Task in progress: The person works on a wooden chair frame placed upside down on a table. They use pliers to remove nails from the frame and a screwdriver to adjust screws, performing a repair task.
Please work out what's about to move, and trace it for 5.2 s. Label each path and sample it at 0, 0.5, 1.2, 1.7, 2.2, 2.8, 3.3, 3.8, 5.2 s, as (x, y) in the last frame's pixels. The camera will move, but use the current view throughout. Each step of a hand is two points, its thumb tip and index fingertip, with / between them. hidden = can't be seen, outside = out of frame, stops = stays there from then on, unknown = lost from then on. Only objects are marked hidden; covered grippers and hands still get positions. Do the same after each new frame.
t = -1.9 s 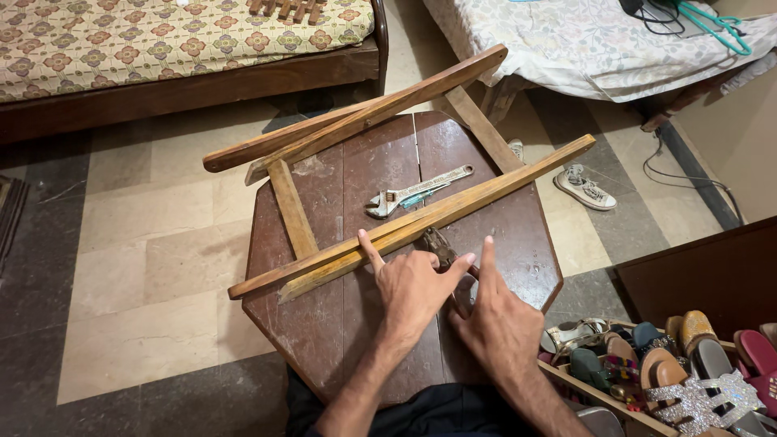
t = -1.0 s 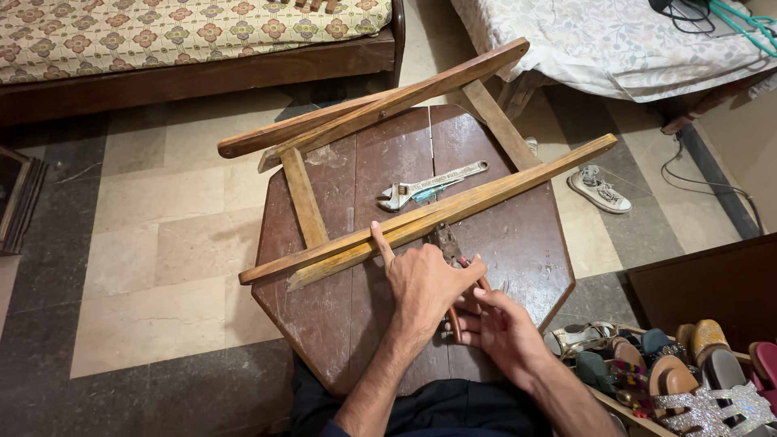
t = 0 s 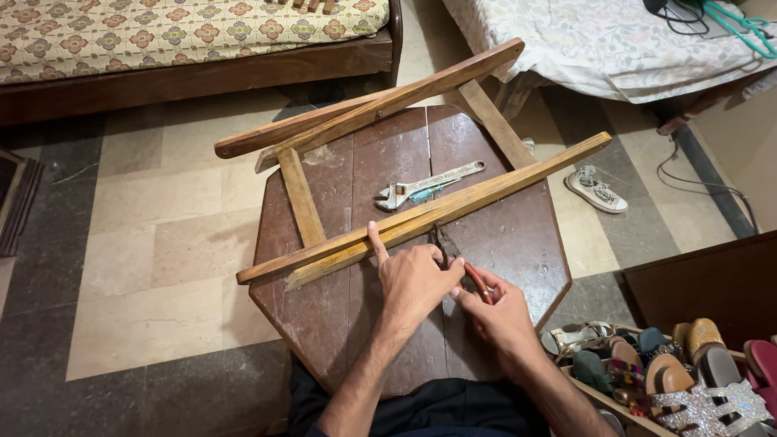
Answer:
left hand: (465, 256)/(449, 271) (458, 269)/(438, 276) (455, 260)/(443, 267) (450, 257)/(441, 267) (445, 242)/(447, 267) (478, 252)/(440, 272) (472, 250)/(437, 276) (480, 254)/(441, 270) (477, 257)/(437, 274)
right hand: (455, 296)/(456, 268) (473, 284)/(457, 269) (467, 283)/(459, 266) (474, 281)/(457, 258) (447, 299)/(463, 257) (444, 307)/(472, 253) (449, 297)/(469, 249) (464, 278)/(468, 255) (470, 274)/(459, 256)

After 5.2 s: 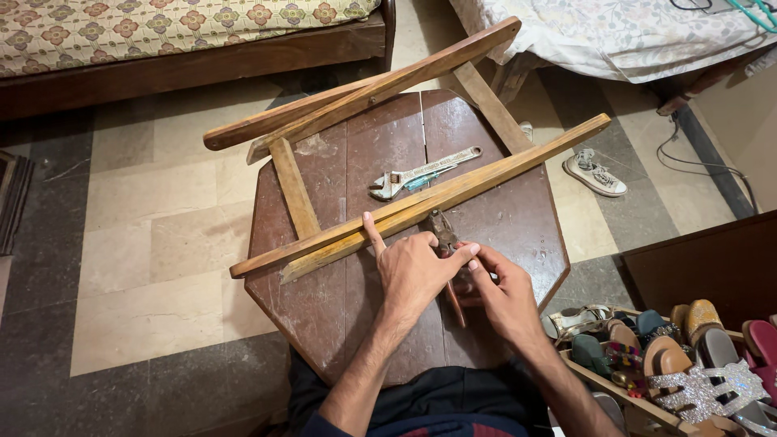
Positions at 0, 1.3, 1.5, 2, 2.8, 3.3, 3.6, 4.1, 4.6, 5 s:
left hand: (478, 247)/(438, 265) (468, 234)/(449, 259) (467, 240)/(442, 263) (481, 241)/(450, 254) (462, 242)/(462, 263) (451, 238)/(465, 249) (447, 246)/(464, 248) (465, 238)/(458, 256) (458, 245)/(466, 252) (444, 246)/(463, 243)
right hand: (471, 263)/(460, 246) (461, 268)/(457, 249) (448, 302)/(478, 230) (446, 297)/(488, 223) (447, 299)/(472, 234) (467, 284)/(482, 242) (455, 295)/(468, 243) (468, 294)/(475, 241) (468, 297)/(469, 250) (454, 300)/(472, 242)

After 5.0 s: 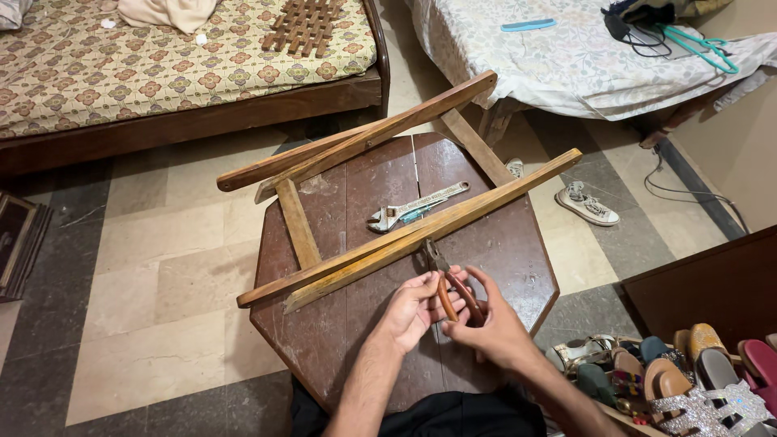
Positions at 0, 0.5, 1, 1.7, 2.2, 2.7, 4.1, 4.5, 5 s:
left hand: (434, 274)/(453, 271) (448, 277)/(453, 284) (437, 270)/(445, 287) (431, 283)/(445, 288) (443, 272)/(449, 286) (433, 268)/(458, 277) (430, 271)/(456, 268) (445, 270)/(452, 287) (439, 270)/(457, 275)
right hand: (446, 326)/(461, 270) (453, 334)/(459, 263) (432, 330)/(452, 270) (434, 334)/(451, 267) (458, 329)/(466, 254) (458, 309)/(465, 274) (437, 329)/(464, 257) (447, 326)/(460, 260) (448, 319)/(451, 266)

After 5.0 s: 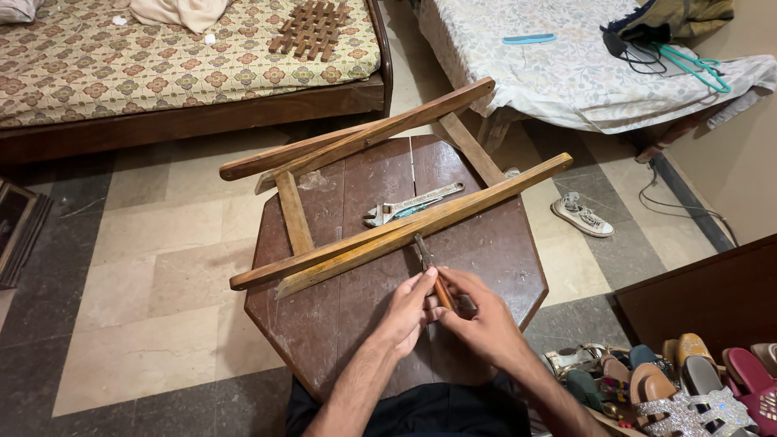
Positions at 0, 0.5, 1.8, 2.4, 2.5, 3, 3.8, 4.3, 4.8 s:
red-handled pliers: (433, 272) (431, 265) (435, 267) (439, 270) (440, 270) (470, 241) (449, 282) (424, 291) (414, 299)
wooden folding chair frame: (407, 226) (407, 226) (407, 226) (407, 226) (407, 226) (407, 231) (386, 308) (375, 315) (375, 316)
left hand: (431, 268)/(449, 274) (429, 277)/(446, 274) (430, 272)/(450, 270) (440, 268)/(446, 287) (437, 271)/(449, 287) (416, 244)/(404, 215) (378, 309)/(381, 281) (376, 294)/(388, 283) (378, 301)/(391, 292)
right hand: (438, 313)/(443, 264) (442, 323)/(455, 260) (440, 318)/(459, 267) (439, 310)/(451, 277) (451, 295)/(455, 292) (487, 260)/(473, 249) (467, 296)/(481, 301) (437, 308)/(449, 302) (431, 301)/(435, 302)

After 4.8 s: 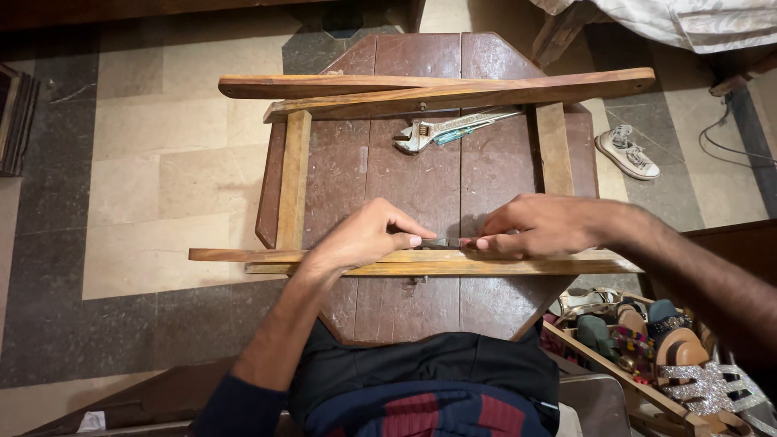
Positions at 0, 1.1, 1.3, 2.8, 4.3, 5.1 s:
red-handled pliers: (459, 243) (439, 242) (462, 243) (469, 244) (397, 228) (417, 221)
left hand: (419, 241)/(434, 233) (417, 242)/(435, 235) (418, 242)/(431, 237) (419, 244)/(429, 238) (387, 239)/(409, 216) (411, 234)/(421, 224)
right hand: (482, 251)/(479, 247) (449, 256)/(490, 243) (475, 258)/(475, 250) (488, 237)/(488, 235) (361, 243)/(364, 239) (433, 218)/(404, 209)

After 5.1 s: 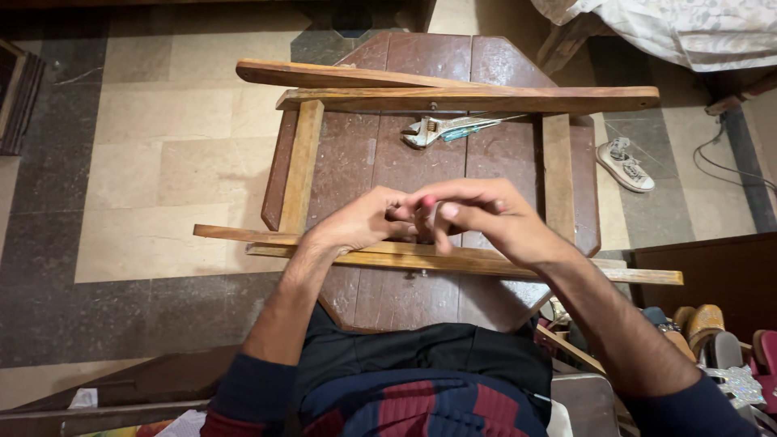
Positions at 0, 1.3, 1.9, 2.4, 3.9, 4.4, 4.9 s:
red-handled pliers: (426, 216) (407, 219) (436, 213) (417, 228) (333, 215) (410, 230) (411, 230)
wooden folding chair frame: (416, 255) (409, 257) (413, 260) (408, 261) stops
left hand: (416, 231)/(426, 222) (343, 165)/(358, 156) (381, 224)/(383, 214) (375, 219)/(382, 205) (351, 195)/(323, 145) (365, 203)/(347, 165) (395, 284)/(374, 254)
right hand: (442, 214)/(414, 205) (389, 200)/(370, 209) (466, 207)/(426, 176) (424, 224)/(418, 231) (327, 205)/(322, 223) (446, 216)/(400, 217) (433, 199)/(397, 227)

